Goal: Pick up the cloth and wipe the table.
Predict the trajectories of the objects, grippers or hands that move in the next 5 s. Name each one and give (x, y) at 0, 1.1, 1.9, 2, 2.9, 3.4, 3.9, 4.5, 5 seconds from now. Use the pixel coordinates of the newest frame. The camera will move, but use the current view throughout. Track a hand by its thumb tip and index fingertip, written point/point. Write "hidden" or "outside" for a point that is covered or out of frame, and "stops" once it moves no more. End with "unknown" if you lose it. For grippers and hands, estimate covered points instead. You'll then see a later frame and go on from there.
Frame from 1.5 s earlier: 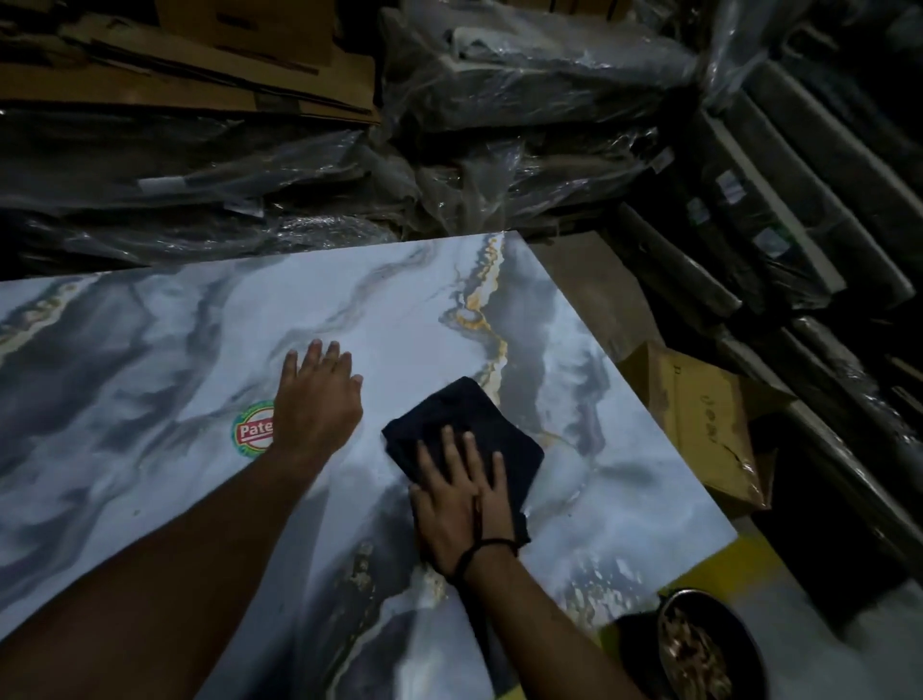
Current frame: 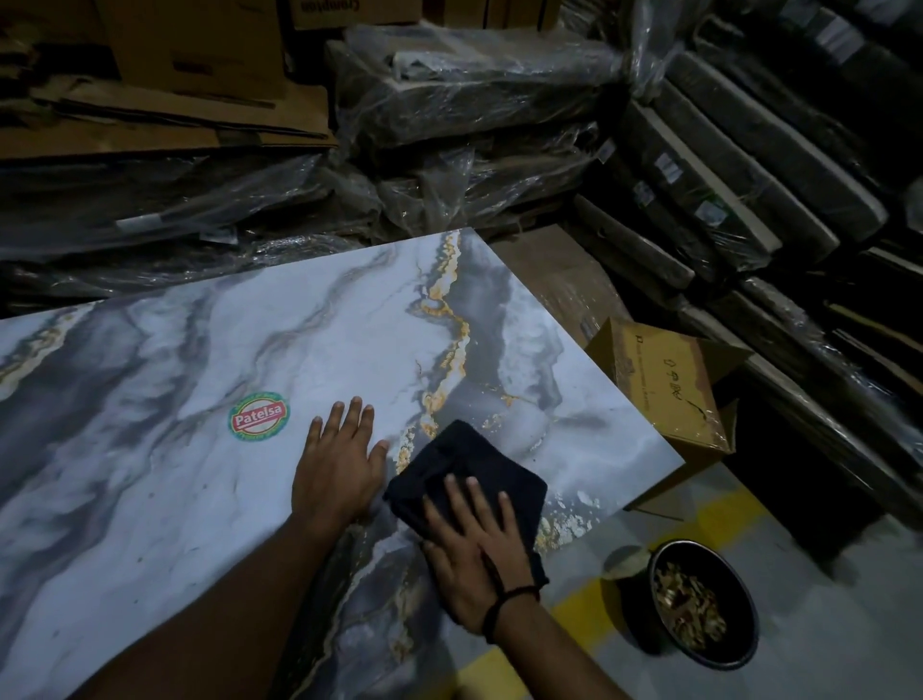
folded dark navy cloth: (469, 508) (498, 519) (412, 510) (380, 519) (470, 407) (368, 441) (376, 405) (399, 375) (423, 352)
left hand: (381, 439)/(364, 406) (318, 488)/(312, 459) (291, 479)/(290, 451) (285, 480)/(289, 453) (287, 476)/(292, 458) (237, 407)/(228, 387) (236, 399)/(226, 386) (234, 399)/(227, 388) (233, 395)/(227, 379)
right hand: (428, 556)/(428, 516) (446, 532)/(456, 513) (349, 532)/(360, 497) (320, 555)/(330, 512) (418, 404)/(432, 373) (307, 446)/(319, 404) (319, 404)/(334, 369) (348, 373)/(359, 344) (376, 347)/(392, 323)

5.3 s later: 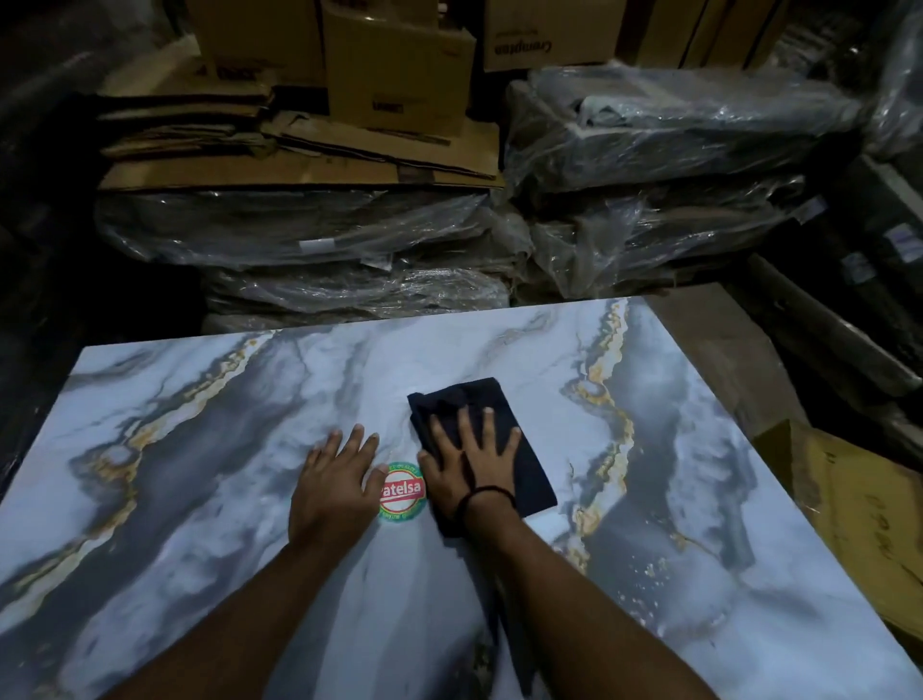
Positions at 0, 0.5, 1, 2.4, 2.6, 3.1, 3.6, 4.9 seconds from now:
folded dark navy cloth: (480, 453) (563, 436) (458, 427) (511, 390) (444, 399) (514, 355) (348, 380) (351, 370)
left hand: (382, 467)/(373, 443) (365, 420)/(358, 395) (362, 416)/(360, 385) (354, 392)/(353, 368) (353, 391)/(353, 366) (351, 388)/(352, 364) (322, 365)/(321, 342) (388, 362)/(375, 328)
right hand: (425, 450)/(437, 413) (514, 422)/(527, 394) (410, 429)/(416, 393) (462, 379)/(476, 354) (391, 396)/(402, 365) (467, 341)/(487, 326) (341, 342)/(348, 337) (424, 385)/(411, 347)

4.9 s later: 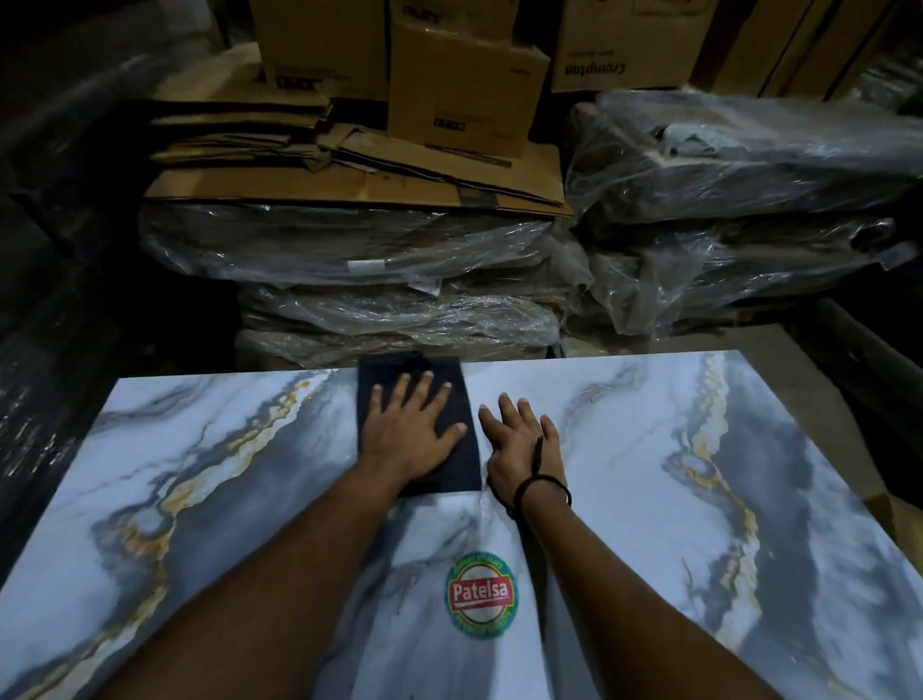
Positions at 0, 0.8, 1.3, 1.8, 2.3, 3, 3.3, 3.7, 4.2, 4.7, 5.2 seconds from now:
folded dark navy cloth: (417, 424) (380, 486) (369, 544) (320, 549) (360, 574) (276, 685) (268, 695) (365, 678) outside outside outside
left hand: (462, 419)/(444, 375) (421, 487)/(409, 435) (414, 542)/(398, 489) (371, 540)/(351, 486) (408, 579)/(395, 522) (340, 675)/(322, 603) (332, 675)/(310, 600) (427, 685)/(406, 610) outside/(310, 659) outside outside
right hand: (500, 447)/(484, 400) (501, 447)/(486, 401) (502, 445)/(488, 403) (463, 522)/(458, 470) (462, 512)/(459, 473) (467, 513)/(463, 472) (450, 599)/(449, 536) (474, 629)/(464, 560) (475, 616)/(465, 563) stops

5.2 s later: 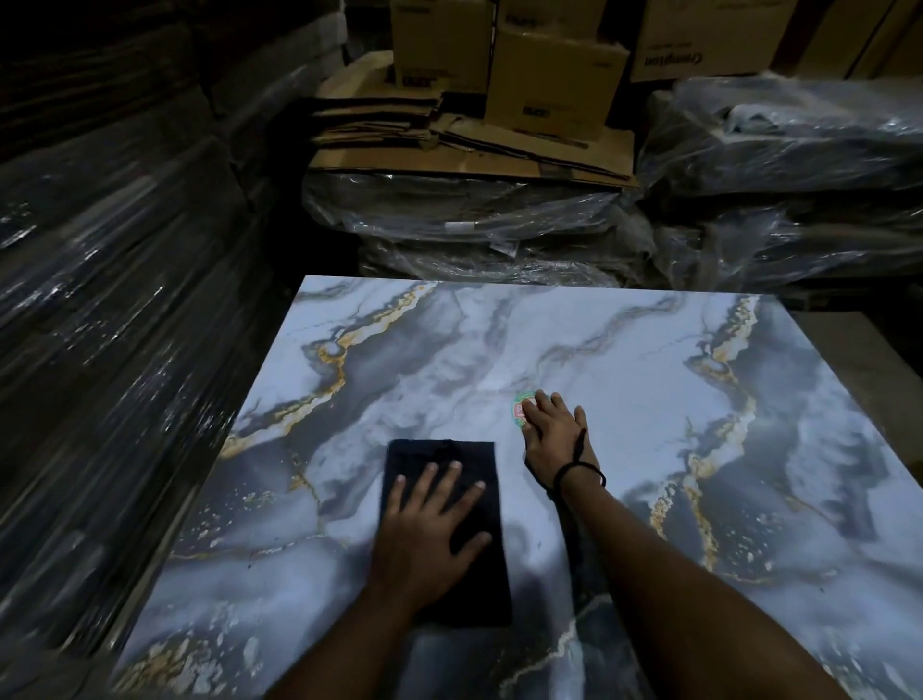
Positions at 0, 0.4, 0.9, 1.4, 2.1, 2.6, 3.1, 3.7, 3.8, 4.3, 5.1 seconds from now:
folded dark navy cloth: (444, 531) (406, 515) (470, 568) (462, 600) (335, 598) (212, 602) (222, 571) (267, 507) (251, 503) (344, 511) (320, 450)
left hand: (482, 535)/(474, 490) (445, 518)/(436, 473) (511, 583)/(503, 528) (507, 621)/(497, 559) (382, 605)/(376, 548) (259, 595)/(254, 540) (268, 559)/(256, 500) (314, 494)/(300, 452) (295, 484)/(277, 445) (387, 509)/(379, 458) (362, 441)/(349, 404)
right hand: (529, 423)/(525, 399) (534, 468)/(539, 435) (535, 490)/(537, 460) (535, 491)/(537, 458) (488, 507)/(488, 468) (429, 514)/(433, 473) (430, 514)/(433, 472) (427, 531)/(427, 509) (428, 532)/(428, 510) (446, 436)/(454, 407) (448, 436)/(448, 407)

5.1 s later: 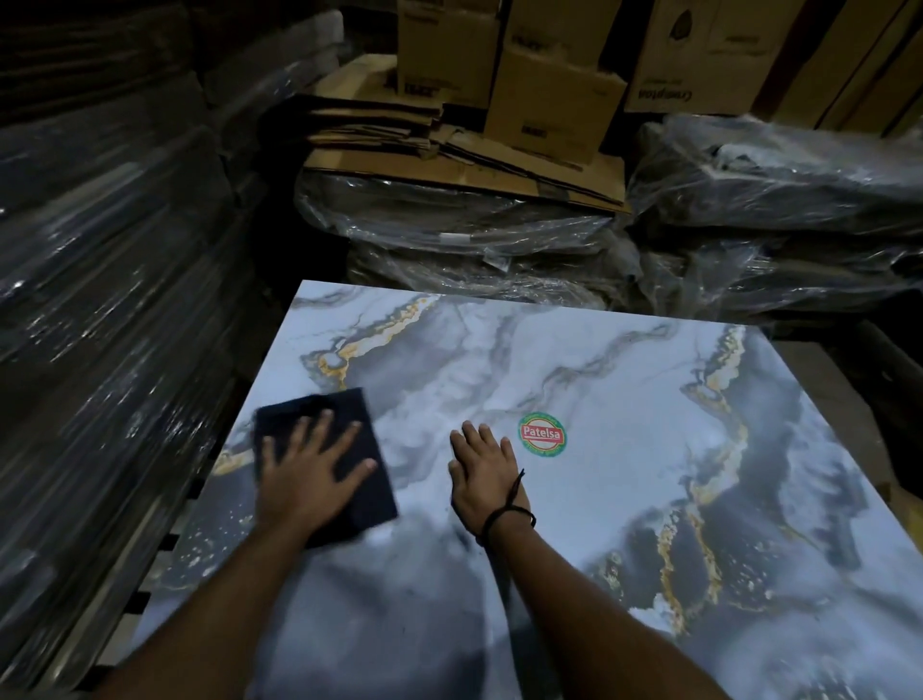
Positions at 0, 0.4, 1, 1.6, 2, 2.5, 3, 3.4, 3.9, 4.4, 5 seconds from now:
folded dark navy cloth: (323, 469) (370, 463) (346, 427) (316, 396) (387, 391) (407, 390) (316, 356) (353, 351) (379, 321) (454, 348) (447, 347)
left hand: (369, 461)/(353, 421) (415, 462)/(402, 427) (390, 416)/(373, 385) (360, 382)/(341, 355) (422, 384)/(409, 355) (447, 388)/(438, 357) (354, 344)/(332, 322) (390, 347)/(380, 322) (414, 318)/(406, 296) (471, 335)/(471, 310) (391, 351)/(384, 341)
right hand: (457, 458)/(455, 427) (457, 455)/(452, 435) (442, 387)/(447, 360) (454, 386)/(452, 368) (458, 374)/(459, 365) (462, 373)/(461, 364) (446, 345)/(459, 331) (453, 333)/(466, 329) (461, 330)/(468, 324) (493, 326)/(495, 319) (412, 340)/(418, 317)

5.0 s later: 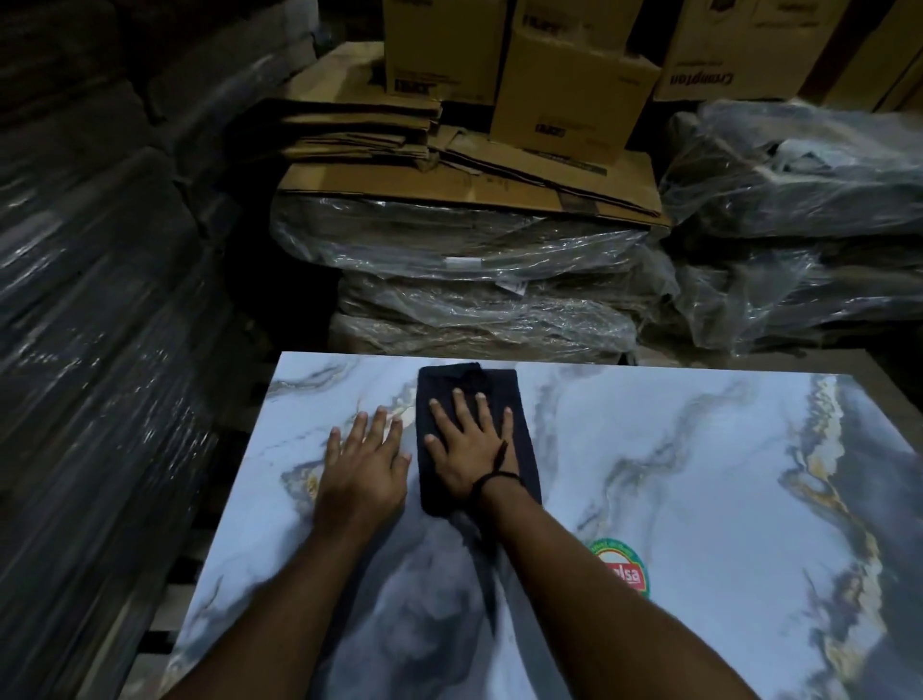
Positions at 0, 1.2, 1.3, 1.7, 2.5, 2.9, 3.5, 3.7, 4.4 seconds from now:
folded dark navy cloth: (475, 439) (565, 477) (557, 486) (529, 507) (536, 531) (545, 543) (701, 602) (826, 693) outside
left hand: (402, 455)/(391, 432) (402, 452)/(394, 420) (402, 453)/(395, 424) (434, 463)/(426, 451) (513, 507)/(502, 498) (519, 517)/(530, 487) (661, 565)/(666, 534) (764, 633)/(764, 591) outside
right hand: (428, 435)/(433, 397) (519, 465)/(535, 426) (511, 472)/(526, 433) (524, 475)/(526, 450) (566, 528)/(583, 534) (564, 539)/(593, 541) (726, 603)/(742, 586) outside/(893, 671) outside

